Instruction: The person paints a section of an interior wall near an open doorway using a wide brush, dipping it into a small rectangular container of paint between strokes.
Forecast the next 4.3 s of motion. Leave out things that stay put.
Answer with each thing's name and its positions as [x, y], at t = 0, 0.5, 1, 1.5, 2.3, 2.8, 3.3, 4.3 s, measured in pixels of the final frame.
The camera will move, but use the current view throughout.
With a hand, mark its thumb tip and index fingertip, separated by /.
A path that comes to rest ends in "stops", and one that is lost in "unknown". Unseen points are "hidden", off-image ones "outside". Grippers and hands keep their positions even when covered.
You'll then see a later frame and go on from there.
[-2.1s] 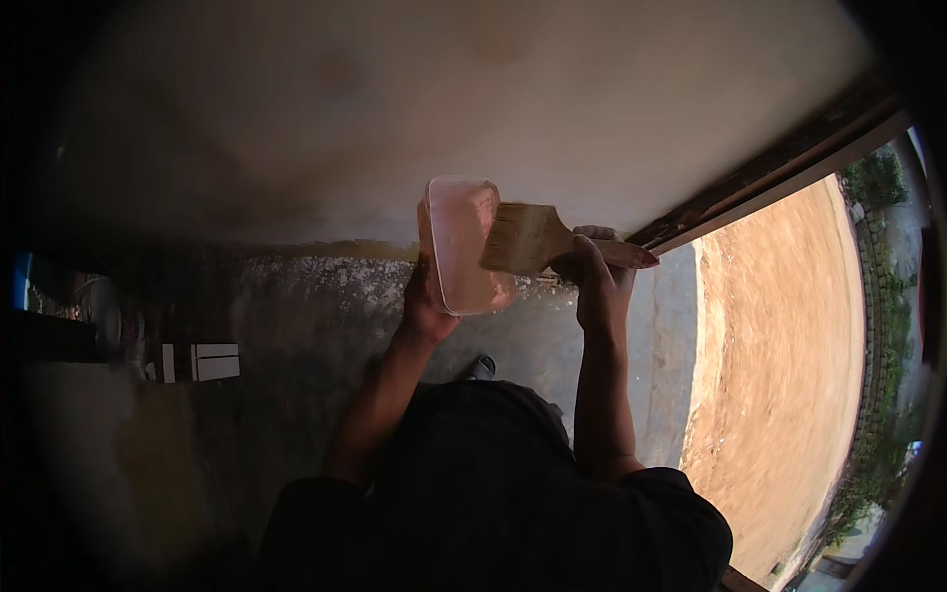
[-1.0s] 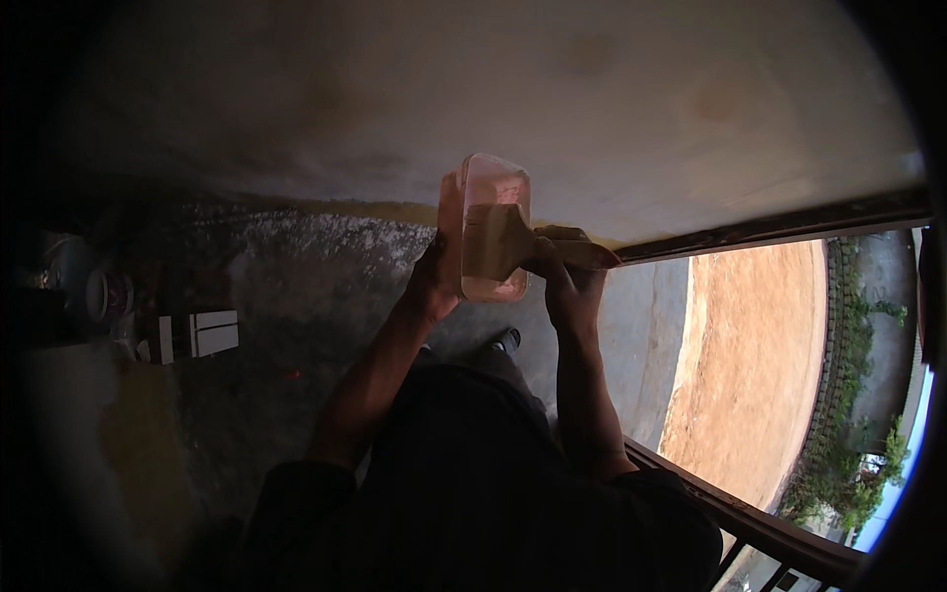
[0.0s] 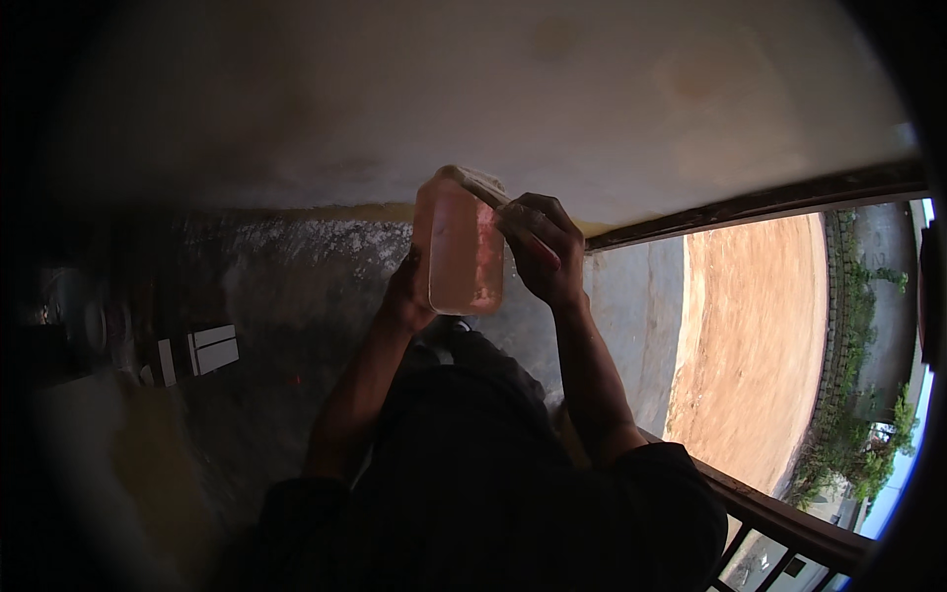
pink rectangular plastic paint container: [460, 244] [489, 226] [479, 236] [453, 240] [431, 272] [421, 287] [412, 312] [456, 326]
wide wooden-handled paintbrush: [499, 203] [550, 237] [590, 271] [578, 232] [548, 231] [576, 211] [635, 203] [570, 233]
left hand: [417, 244]/[451, 231] [449, 229]/[476, 215] [452, 236]/[471, 227] [430, 232]/[466, 228] [413, 275]/[441, 263] [404, 294]/[430, 276] [387, 316]/[417, 298] [439, 331]/[462, 314]
right hand: [510, 227]/[507, 212] [601, 268]/[586, 261] [601, 316]/[590, 294] [576, 244]/[571, 248] [552, 239]/[545, 242] [586, 223]/[579, 224] [642, 233]/[633, 227] [569, 246]/[563, 249]

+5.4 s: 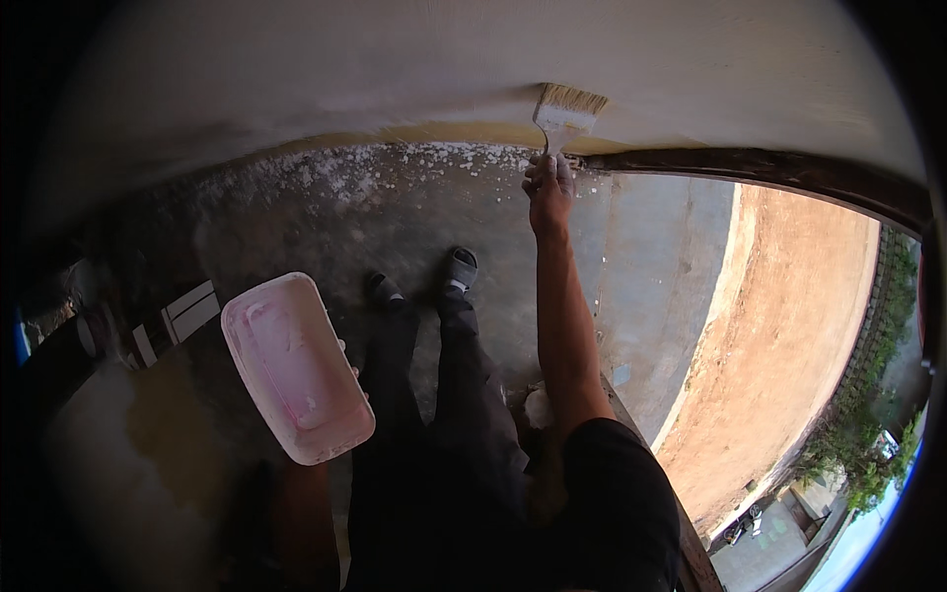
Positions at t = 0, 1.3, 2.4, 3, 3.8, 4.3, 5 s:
pink rectangular plastic paint container: [297, 367] [297, 354] [298, 364] [271, 352] [271, 353] [260, 347] [311, 333]
wide wooden-handled paintbrush: [562, 126] [547, 115] [508, 134] [550, 117] [512, 157] [546, 119] [576, 154]
left hand: [267, 390]/[313, 335] [276, 384]/[308, 331] [276, 383]/[314, 337] [245, 371]/[287, 325] [250, 363]/[288, 327] [235, 362]/[274, 322] [283, 341]/[332, 308]
right hand: [549, 158]/[542, 154] [559, 169]/[547, 153] [517, 151]/[508, 157] [556, 179]/[544, 168] [513, 179]/[504, 185] [558, 164]/[541, 165] [575, 185]/[565, 188]

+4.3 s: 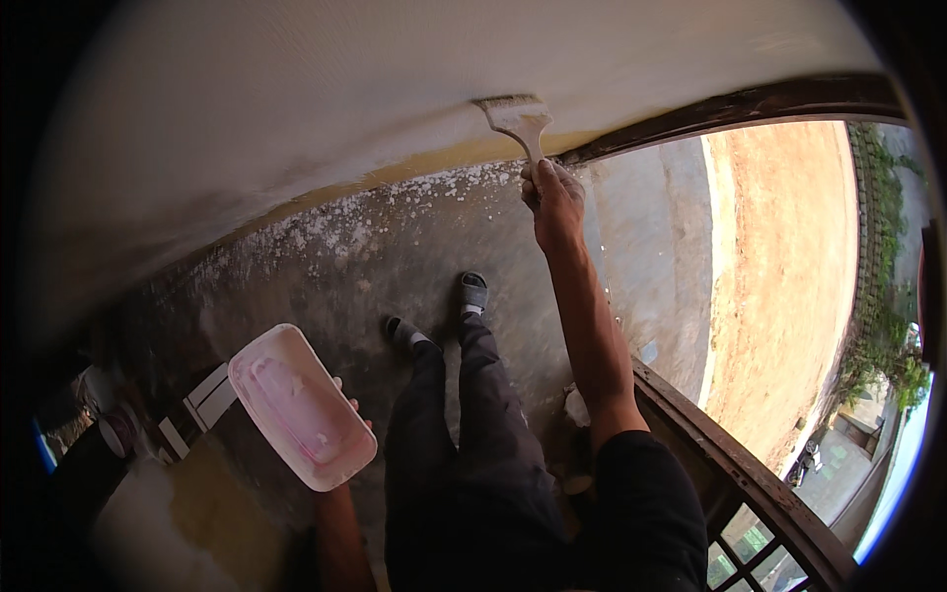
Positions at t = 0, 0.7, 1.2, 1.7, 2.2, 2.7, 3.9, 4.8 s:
pink rectangular plastic paint container: [302, 407] [353, 379] [380, 346] [430, 293] [443, 293] [434, 309] [432, 316] [457, 321]
wide wooden-handled paintbrush: [522, 126] [551, 156] [597, 129] [654, 212] [505, 371] [479, 406] [462, 418] [507, 370]
left hand: [279, 427]/[310, 379] [327, 392]/[367, 350] [354, 372]/[388, 325] [372, 331]/[407, 285] [383, 344]/[428, 277] [374, 360]/[422, 275] [368, 360]/[406, 288] [381, 372]/[439, 282]
right hand: [544, 164]/[529, 169] [559, 184]/[550, 190] [610, 149]/[600, 163] [729, 291]/[719, 260] [561, 384]/[568, 370] [530, 415]/[537, 403] [593, 430]/[585, 379] [572, 384]/[602, 410]

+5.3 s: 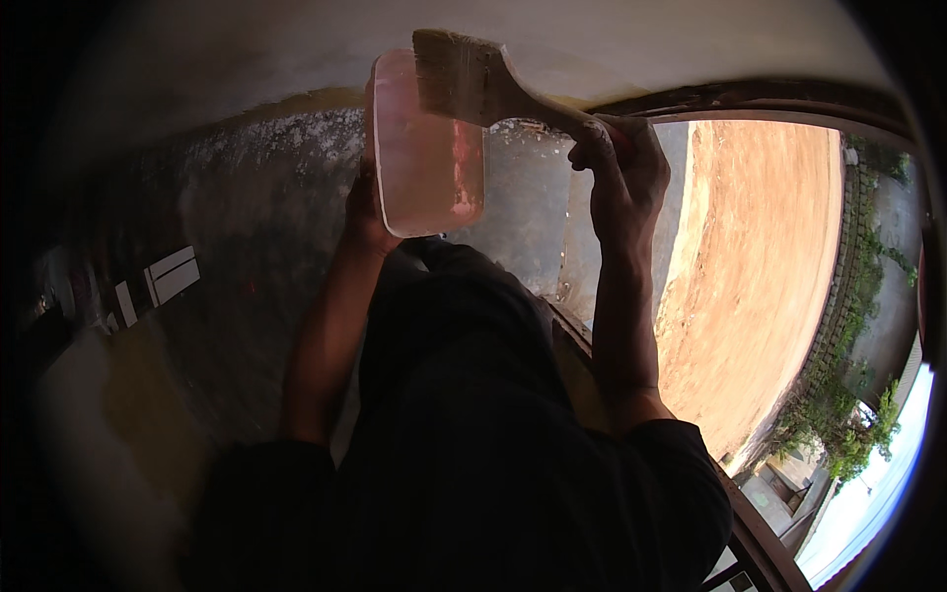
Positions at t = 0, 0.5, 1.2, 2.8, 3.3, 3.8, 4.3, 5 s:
pink rectangular plastic paint container: [426, 145] [368, 193] [392, 192] [405, 197] [393, 211] hidden hidden hidden
wide wooden-handled paintbrush: [500, 92] [566, 153] [600, 114] [615, 111] [593, 104] [600, 104] [558, 102] [598, 89]
left hand: [377, 156]/[414, 132] [341, 176]/[382, 162] [367, 185]/[409, 180] [377, 185]/[419, 183] [367, 201]/[408, 195] unknown
right hand: [586, 127]/[595, 126] [553, 195]/[551, 186] [597, 127]/[587, 144] [617, 125]/[608, 136] [588, 120]/[579, 129] [600, 117]/[591, 127] [558, 120]/[549, 133] [593, 111]/[577, 119]

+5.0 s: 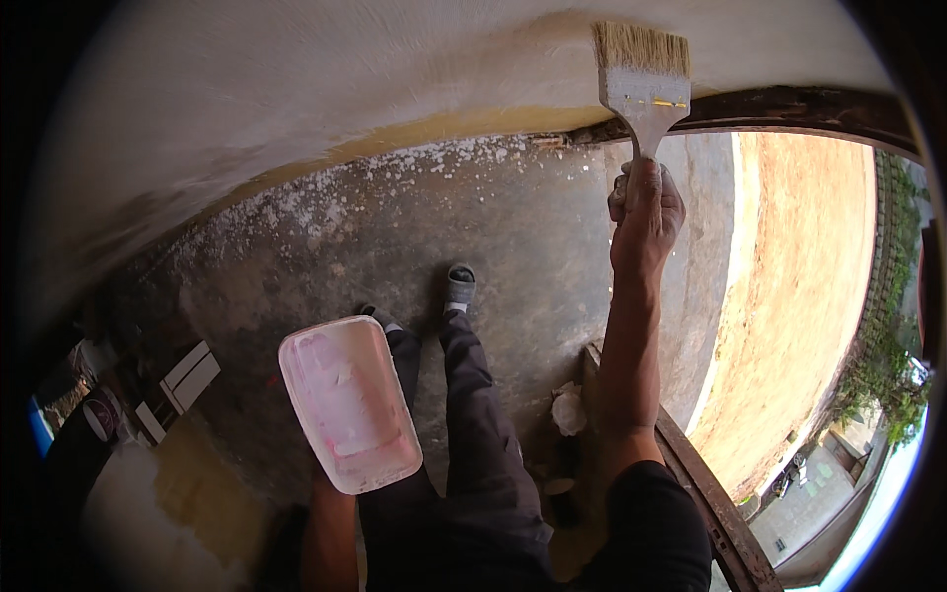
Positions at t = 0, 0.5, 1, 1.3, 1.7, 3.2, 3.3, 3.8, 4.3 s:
pink rectangular plastic paint container: hidden hidden hidden hidden hidden hidden hidden [197, 429] [160, 410]
wide wooden-handled paintbrush: [647, 107] [547, 131] [703, 86] [615, 131] [680, 93] [616, 95] [577, 123] [132, 543] [152, 493]
right hand: [646, 152]/[618, 167] [559, 145]/[550, 163] [720, 155]/[692, 169] [633, 158]/[622, 173] [696, 145]/[673, 152] [619, 134]/[608, 154] [590, 145]/[583, 168] outside/[160, 586] [156, 511]/[161, 498]

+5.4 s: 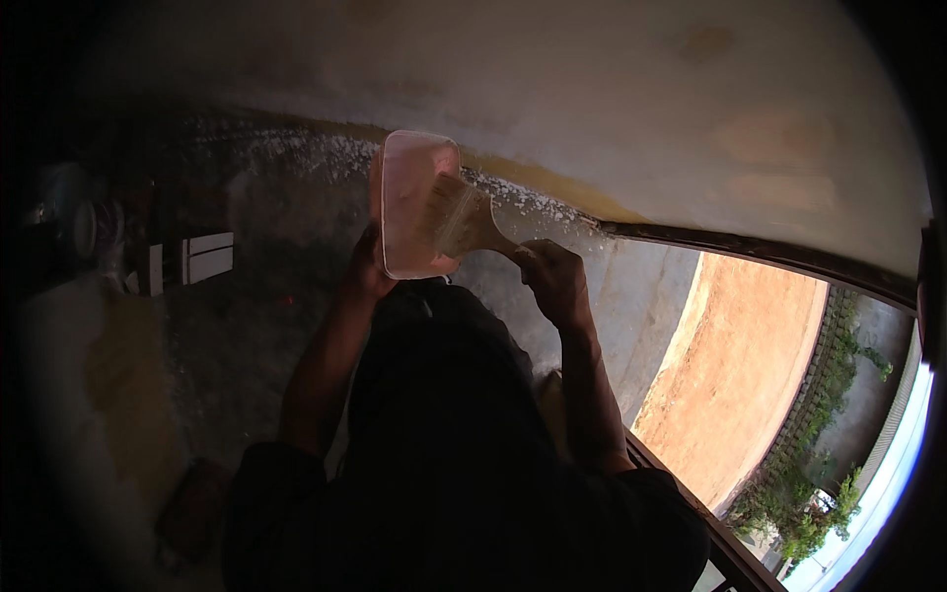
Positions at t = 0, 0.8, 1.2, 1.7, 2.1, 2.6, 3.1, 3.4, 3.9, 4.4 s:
pink rectangular plastic paint container: [417, 204] [331, 220] [295, 233] [304, 246] [312, 270] [309, 280] [317, 267] [322, 267] [328, 271] [332, 269]
wide wooden-handled paintbrush: [476, 228] [504, 153] [482, 153] [492, 154] [465, 174] [480, 157] [519, 149] [505, 162] [495, 162] [525, 145]
left hand: [372, 226]/[401, 206] [304, 214]/[336, 204] [267, 227]/[303, 217] [274, 239]/[314, 232] [284, 265]/[324, 252] [280, 279]/[317, 264] [284, 265]/[324, 251] [296, 264]/[335, 249] [301, 268]/[338, 256] [300, 263]/[343, 253]
right hand: [521, 253]/[518, 257] [488, 183]/[487, 179] [484, 171]/[477, 176] [494, 173]/[488, 183] [469, 186]/[463, 189] [490, 169]/[479, 169] [521, 189]/[510, 190] [500, 189]/[496, 190] [500, 177]/[494, 178] [506, 185]/[502, 179]

